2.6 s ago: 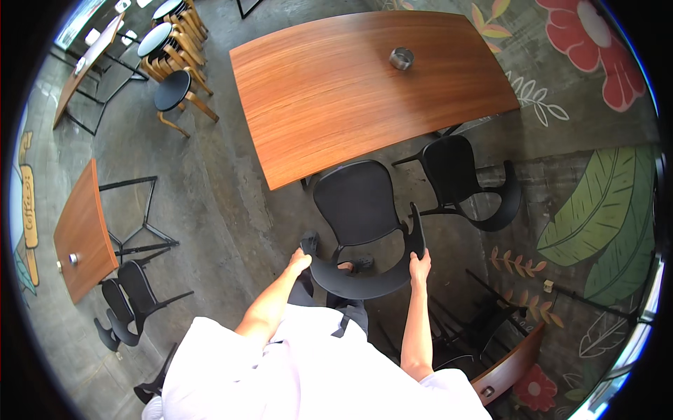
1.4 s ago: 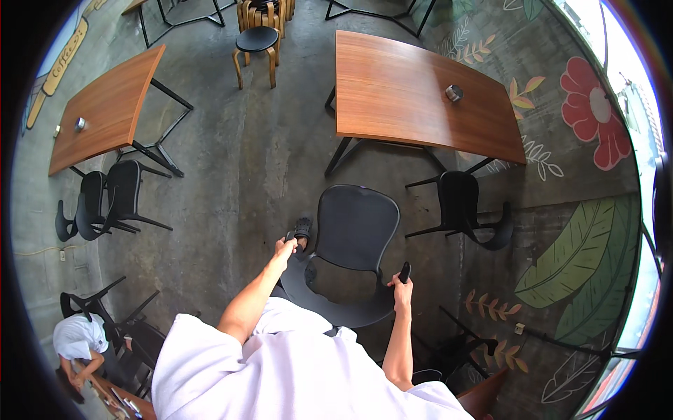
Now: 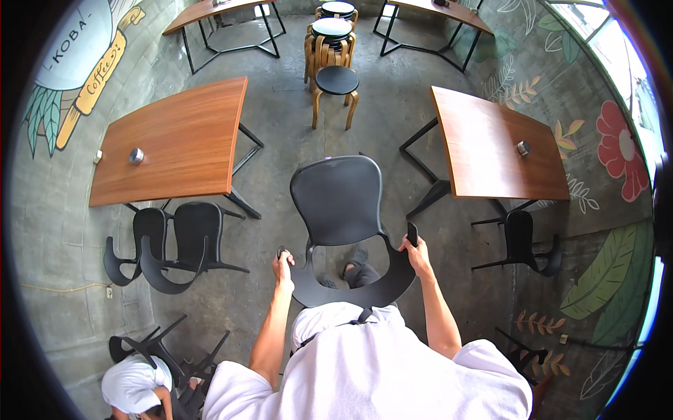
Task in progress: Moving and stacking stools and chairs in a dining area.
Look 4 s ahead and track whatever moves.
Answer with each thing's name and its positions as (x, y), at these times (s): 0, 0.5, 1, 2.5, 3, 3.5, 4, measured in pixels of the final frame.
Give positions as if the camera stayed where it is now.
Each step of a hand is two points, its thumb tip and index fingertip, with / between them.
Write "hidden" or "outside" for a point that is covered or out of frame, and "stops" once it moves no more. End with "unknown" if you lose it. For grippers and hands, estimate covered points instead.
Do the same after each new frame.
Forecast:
black plastic armchair: (340, 215) (335, 163) (339, 136) (351, 142) stops
left hand: (287, 253)/(289, 255) (285, 187)/(288, 192) (292, 144)/(294, 149) (345, 165)/(349, 171) (403, 228)/(400, 230) (478, 310)/(477, 308) (544, 307)/(535, 304)
right hand: (405, 239)/(404, 243) (393, 186)/(391, 190) (384, 150)/(382, 154) (352, 176)/(351, 169) (461, 274)/(459, 263) (487, 353)/(490, 346) (530, 349)/(531, 343)

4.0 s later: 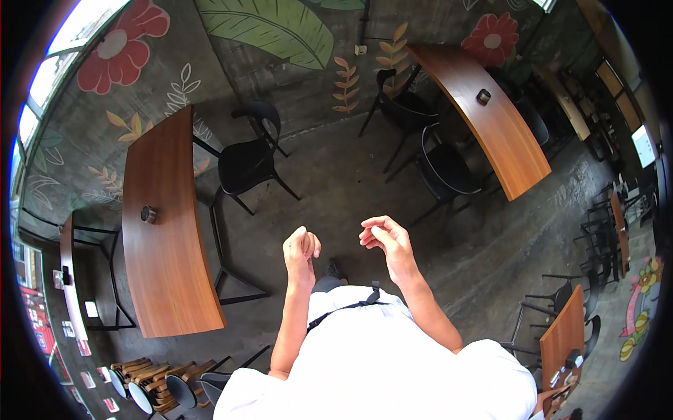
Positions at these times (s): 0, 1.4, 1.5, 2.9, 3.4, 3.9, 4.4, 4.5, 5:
black plastic armchair: (249, 161) (240, 162) (241, 165) (249, 161) (268, 173) (290, 169) (297, 154) (303, 158) (328, 197)
left hand: (303, 227)/(301, 252) (250, 190)/(250, 199) (251, 190)/(251, 200) (253, 184)/(252, 191) (276, 216)/(278, 217) (288, 228)/(292, 228) (293, 269)/(296, 269) (305, 283)/(305, 283) (367, 398)/(363, 396)
right hand: (374, 228)/(365, 227) (269, 115)/(271, 107) (266, 115)/(268, 108) (250, 119)/(252, 115) (280, 128)/(285, 126) (355, 145)/(353, 144) (409, 165)/(405, 164) (424, 173)/(421, 171) (484, 224)/(480, 218)

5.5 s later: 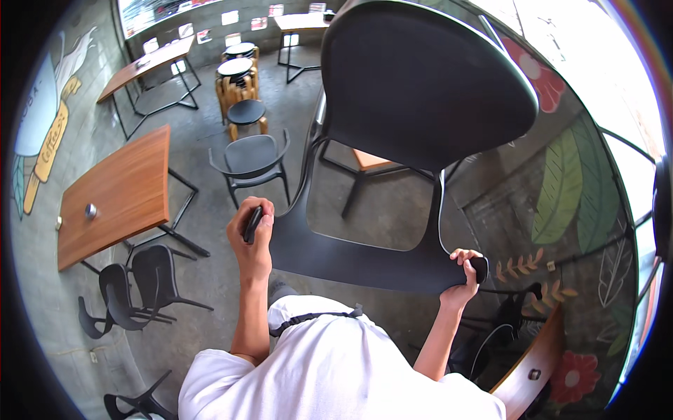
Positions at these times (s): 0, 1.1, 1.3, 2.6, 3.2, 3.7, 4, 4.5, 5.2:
black plastic armchair: (410, 115) (247, 101) (248, 96) (234, 102) (243, 136) (248, 148) (245, 146) (247, 147) (261, 142)
left hand: (268, 217)/(268, 216) (190, 125)/(193, 129) (195, 114)/(197, 120) (186, 100)/(192, 104) (205, 137)/(207, 140) (212, 151)/(210, 153) (219, 164)/(211, 159) (222, 168)/(215, 170) (254, 165)/(254, 165)
right hand: (466, 263)/(466, 257) (316, 105)/(315, 109) (314, 95)/(312, 100) (290, 80)/(288, 86) (290, 122)/(288, 124) (296, 137)/(296, 138) (284, 145)/(285, 146) (263, 173)/(268, 174) (272, 174)/(272, 175)

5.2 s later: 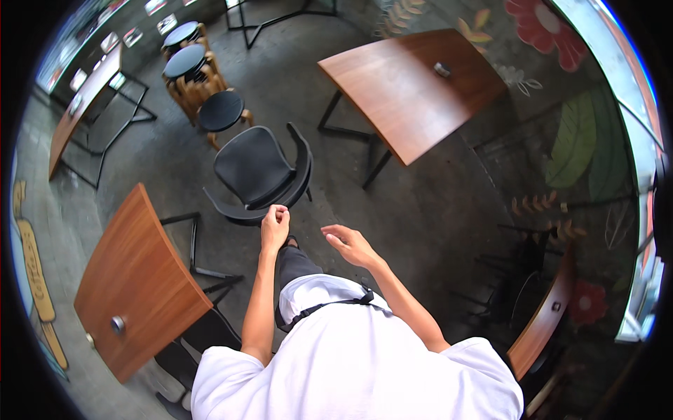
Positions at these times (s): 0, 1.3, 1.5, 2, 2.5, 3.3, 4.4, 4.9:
black plastic armchair: (526, 255) (526, 255) (526, 255) (526, 255) (526, 255) (524, 253) (504, 257) (502, 233)
left hand: (286, 212)/(284, 210) (523, 280)/(521, 278) (540, 270)/(540, 269) (555, 255)/(554, 257) (566, 239)/(564, 241) (566, 233)/(565, 232) (541, 232)/(539, 229) (527, 203)/(526, 201)
right hand: (329, 236)/(325, 230) (529, 290)/(527, 284) (542, 285)/(540, 279) (555, 273)/(553, 268) (578, 262)/(578, 259) (548, 259)/(548, 262) (524, 276)/(524, 275) (534, 260)/(534, 261)

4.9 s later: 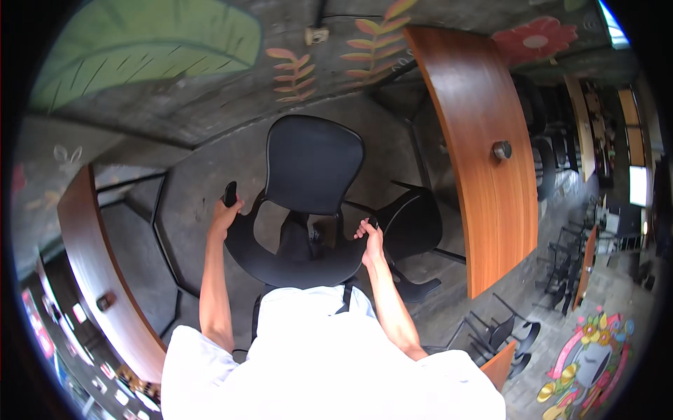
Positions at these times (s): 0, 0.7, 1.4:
black plastic armchair: (311, 178) (231, 236) (186, 286)
left hand: (242, 202)/(239, 203) (210, 349)/(209, 350) (222, 419)/(222, 418)
right hand: (363, 221)/(365, 223) (292, 304)/(295, 305) (305, 408)/(306, 407)

